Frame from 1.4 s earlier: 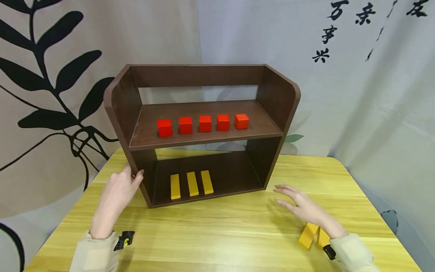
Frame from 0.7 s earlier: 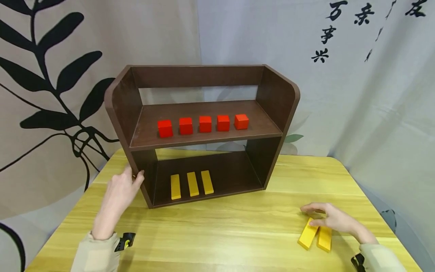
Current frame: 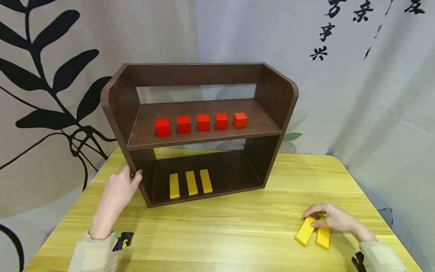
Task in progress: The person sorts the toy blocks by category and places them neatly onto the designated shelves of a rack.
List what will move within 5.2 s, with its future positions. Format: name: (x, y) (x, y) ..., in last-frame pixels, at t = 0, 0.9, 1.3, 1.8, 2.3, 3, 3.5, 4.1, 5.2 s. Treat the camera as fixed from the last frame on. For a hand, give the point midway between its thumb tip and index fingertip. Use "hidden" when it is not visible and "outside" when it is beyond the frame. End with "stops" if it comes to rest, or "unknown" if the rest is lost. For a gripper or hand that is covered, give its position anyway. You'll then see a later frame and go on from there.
yellow rectangular block: (306, 231) (292, 215) (280, 205) (262, 197) (246, 191) (234, 189) (227, 187) (225, 186) (221, 179)
right hand: (303, 220) (293, 215) (280, 206) (263, 198) (247, 193) (234, 191) (227, 193) (225, 198) (216, 196)

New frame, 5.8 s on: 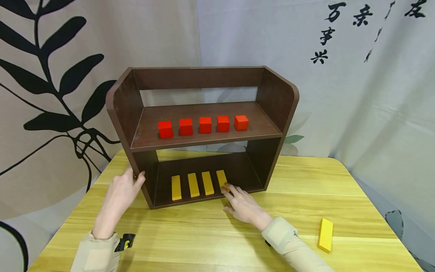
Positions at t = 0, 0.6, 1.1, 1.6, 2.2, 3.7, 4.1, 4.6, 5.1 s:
yellow rectangular block: (326, 235) (326, 235) (326, 235) (327, 238) (321, 228) (285, 205) (275, 195) (259, 192) (248, 191)
right hand: (218, 198) (246, 199) (296, 209) (319, 227) (317, 226) (284, 206) (275, 198) (259, 194) (248, 193)

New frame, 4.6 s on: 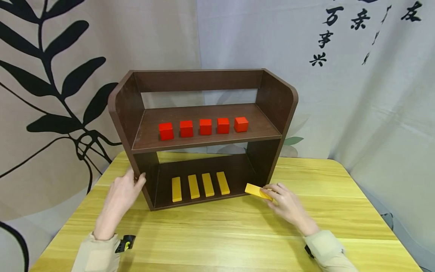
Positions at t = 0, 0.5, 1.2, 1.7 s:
yellow rectangular block: (259, 192) (249, 191) (243, 189) (240, 186)
right hand: (260, 195) (248, 194) (242, 192) (239, 192)

